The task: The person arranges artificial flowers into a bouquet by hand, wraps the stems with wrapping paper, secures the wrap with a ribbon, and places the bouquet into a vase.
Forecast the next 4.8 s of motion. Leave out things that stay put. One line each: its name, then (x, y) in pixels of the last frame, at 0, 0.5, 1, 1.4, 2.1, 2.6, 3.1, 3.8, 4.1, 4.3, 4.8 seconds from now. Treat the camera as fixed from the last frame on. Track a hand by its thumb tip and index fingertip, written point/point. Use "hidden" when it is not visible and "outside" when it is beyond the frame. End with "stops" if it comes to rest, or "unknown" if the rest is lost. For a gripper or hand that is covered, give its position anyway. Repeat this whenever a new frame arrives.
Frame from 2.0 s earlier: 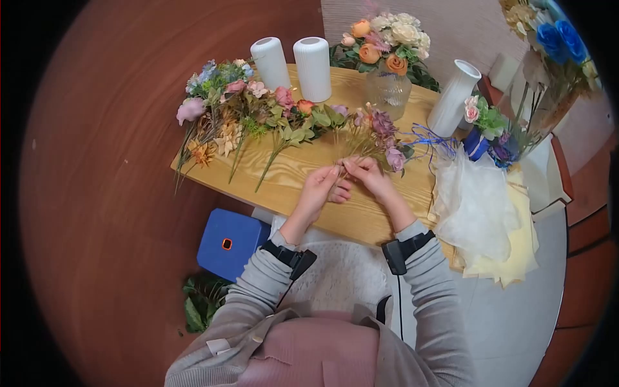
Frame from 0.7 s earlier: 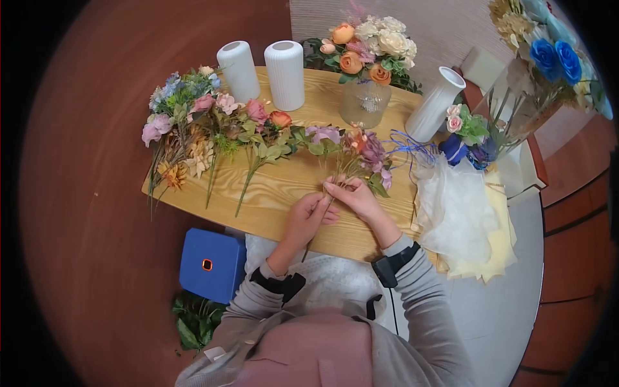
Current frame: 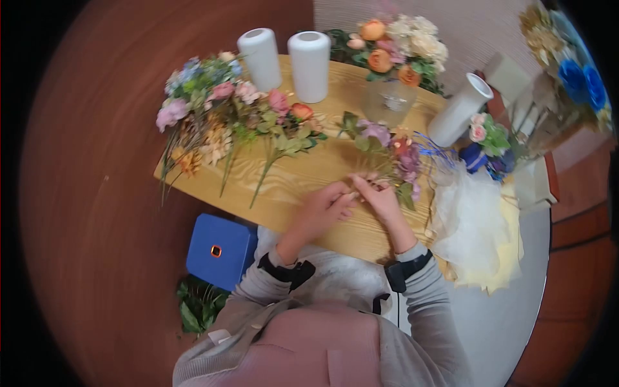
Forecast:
purple rose bunch: (389, 157) (389, 159) (390, 157) (384, 155) (385, 158) (388, 154) (393, 152) (393, 151) (400, 157) (396, 153) (405, 163)
orange rose bunch: (290, 134) (290, 134) (290, 134) (290, 134) (290, 134) (290, 134) (303, 121) (262, 129) (275, 167) (271, 156) (307, 137)
left hand: (348, 195)/(347, 195) (340, 186)/(343, 190) (346, 191)/(341, 188) (342, 189)/(337, 186) (343, 191)/(340, 184) (304, 175)/(298, 169) (274, 164)/(276, 163) (265, 171)/(269, 168) (267, 185)/(260, 167) (268, 181)/(263, 167) (284, 180)/(298, 176)
right hand: (354, 183)/(351, 180) (357, 176)/(352, 177) (359, 176)/(355, 172) (358, 180)/(353, 176) (354, 180)/(347, 174) (358, 174)/(367, 185) (363, 171)/(370, 183) (362, 172)/(371, 185) (364, 173)/(359, 176) (364, 172)/(358, 177) (364, 180)/(362, 173)

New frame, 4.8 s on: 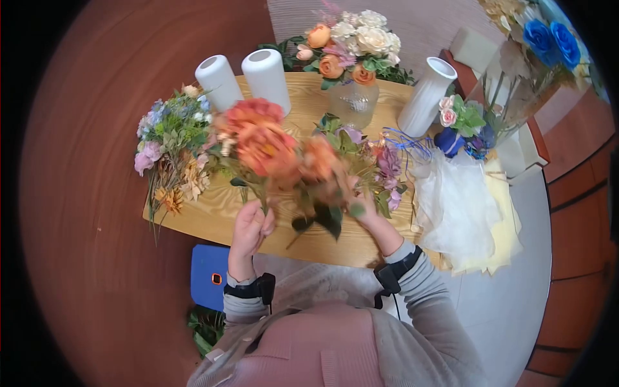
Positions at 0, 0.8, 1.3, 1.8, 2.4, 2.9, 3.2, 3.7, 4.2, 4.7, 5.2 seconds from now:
purple rose bunch: (377, 164) (384, 178) (383, 183) (318, 195) (321, 166) (353, 145) (376, 141) (378, 140) (368, 152) (391, 180) (403, 178)
orange rose bunch: (276, 160) (343, 169) (338, 179) (312, 244) (329, 226) (362, 204) (378, 201) (379, 196) (349, 195) (344, 178) (362, 168)
pink rose bunch: (210, 144) (210, 144) (210, 144) (210, 144) (210, 144) (227, 150) (225, 138) (209, 166) (174, 175) (240, 175) (302, 164)
left hand: (259, 208)/(272, 200) (303, 208)/(304, 204) (305, 210)/(300, 194) (322, 250)/(318, 234) (310, 225)/(305, 212) (242, 192)/(232, 190) (242, 185)/(239, 180) (224, 191)/(222, 183) (212, 192)/(208, 194) (269, 195)/(257, 188) (293, 221)/(304, 213)
right hand: (339, 190)/(336, 183) (338, 201)/(322, 194) (344, 194)/(324, 188) (357, 219)/(331, 203) (374, 197)/(332, 197) (379, 183)/(339, 179) (351, 172)/(328, 170) (358, 184)/(336, 178) (364, 191)/(350, 179) (354, 203)/(345, 188) (340, 209)/(337, 193)

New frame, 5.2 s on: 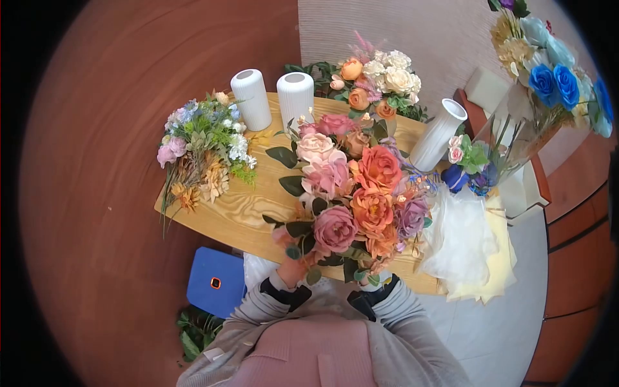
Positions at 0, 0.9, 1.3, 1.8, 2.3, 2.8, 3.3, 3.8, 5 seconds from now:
purple rose bunch: (411, 205) (410, 215) (422, 204) (383, 203) (389, 212) (370, 189) (323, 165) (322, 164) hidden
orange rose bunch: (375, 193) (366, 203) (379, 196) (360, 181) (362, 184) (336, 163) (298, 152) (297, 150) (288, 142)
pink rose bunch: (324, 184) (315, 195) (335, 186) (270, 159) (287, 160) (285, 157) (274, 150) stops
blue flower bunch: (198, 124) (198, 124) (198, 124) (198, 124) (198, 124) (198, 124) (198, 124) (201, 120) (297, 147)
left hand: (307, 235)/(317, 229) (304, 242)/(301, 220) (283, 241)/(273, 221) (234, 207)/(229, 186) (251, 201)/(254, 182) (266, 207)/(265, 191) (216, 190)/(213, 182) (199, 157)/(197, 156) (292, 208)/(291, 200)
right hand: (353, 227)/(351, 213) (358, 244)/(361, 230) (359, 253)/(362, 239) (322, 203)/(316, 204) (324, 212)/(318, 208) (303, 192)/(299, 187) (284, 175)/(280, 185) (288, 185)/(296, 205) (312, 205)/(313, 201)

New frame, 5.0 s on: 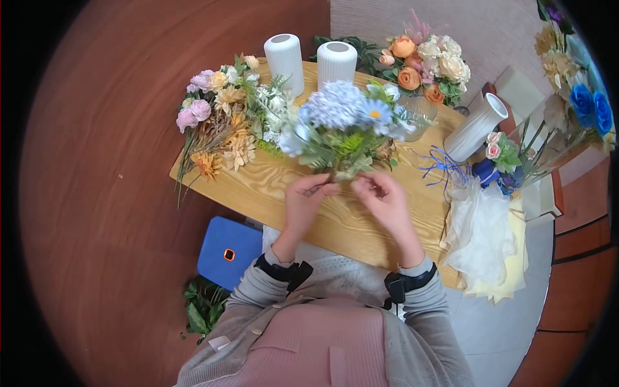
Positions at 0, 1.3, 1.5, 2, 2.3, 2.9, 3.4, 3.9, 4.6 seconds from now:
blue flower bunch: (343, 121) (352, 154) (355, 152) (411, 175) (409, 173) (407, 173) (414, 177) (469, 198) (480, 193)
white flower bunch: (273, 114) (273, 114) (273, 114) (273, 114) (273, 114) (248, 91) (288, 111) (401, 179) (386, 198)
left hand: (331, 186)/(331, 177) (330, 203)/(332, 194) (309, 196)/(314, 184) (330, 189)/(324, 178) (231, 146)/(232, 140) (220, 141)/(219, 139) (270, 174)/(273, 169) (334, 201)/(335, 195) (208, 141)/(208, 134)
right hand: (357, 185)/(356, 180) (332, 222)/(321, 225) (341, 208)/(339, 197) (368, 184)/(363, 169) (375, 191)/(371, 180) (372, 192)/(367, 182) (374, 195)/(369, 184) (429, 230)/(430, 209) (453, 228)/(451, 217)

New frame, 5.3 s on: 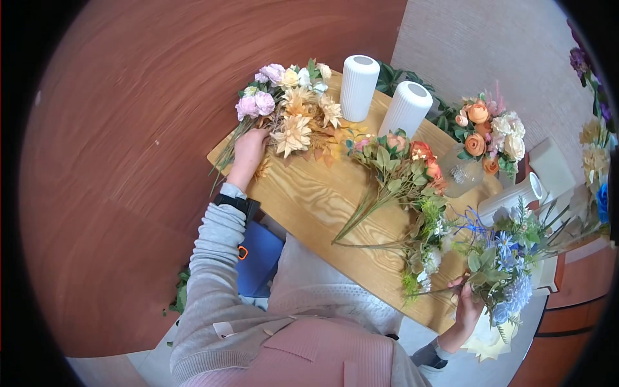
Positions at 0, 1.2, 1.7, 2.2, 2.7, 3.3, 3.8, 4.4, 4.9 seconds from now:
cream dahlia spray: (300, 118) (306, 128) (306, 128) (306, 128) (306, 128) (308, 121) (315, 124) (320, 125) (326, 122)
orange dahlia spray: (263, 166) (263, 166) (263, 166) (263, 166) (263, 166) (263, 166) (274, 164) (286, 173) (292, 178)
left hand: (266, 139)/(266, 137) (243, 141)/(247, 134) (234, 162)/(235, 154) (231, 151)/(231, 144) (250, 145)/(247, 143) (256, 138)/(254, 141) (259, 142)/(262, 135) (266, 158)/(269, 146) (274, 163)/(280, 147)

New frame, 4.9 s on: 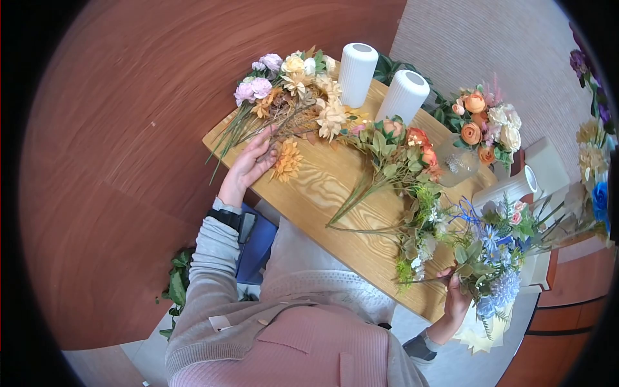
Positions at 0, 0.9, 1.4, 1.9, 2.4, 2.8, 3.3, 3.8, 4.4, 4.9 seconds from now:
blue flower bunch: (488, 256) (491, 261) (492, 267) (491, 267) (490, 266) (489, 265) (496, 259) (443, 227) (434, 201) (412, 191)
cream dahlia spray: (322, 106) (322, 104) (326, 97) (324, 75) (329, 61) (320, 75) (305, 61) (393, 122) (473, 159) (467, 152)
orange dahlia spray: (286, 160) (289, 163) (299, 150) (304, 147) (307, 161) stops
left hand: (269, 146)/(275, 131) (287, 143)/(289, 141) (296, 137)/(292, 137) (291, 129)/(288, 125) (277, 127)/(276, 110) (280, 123)/(276, 119) (296, 137)/(307, 139) (377, 212)/(381, 213) (396, 236)/(402, 231) (393, 229)/(395, 232)

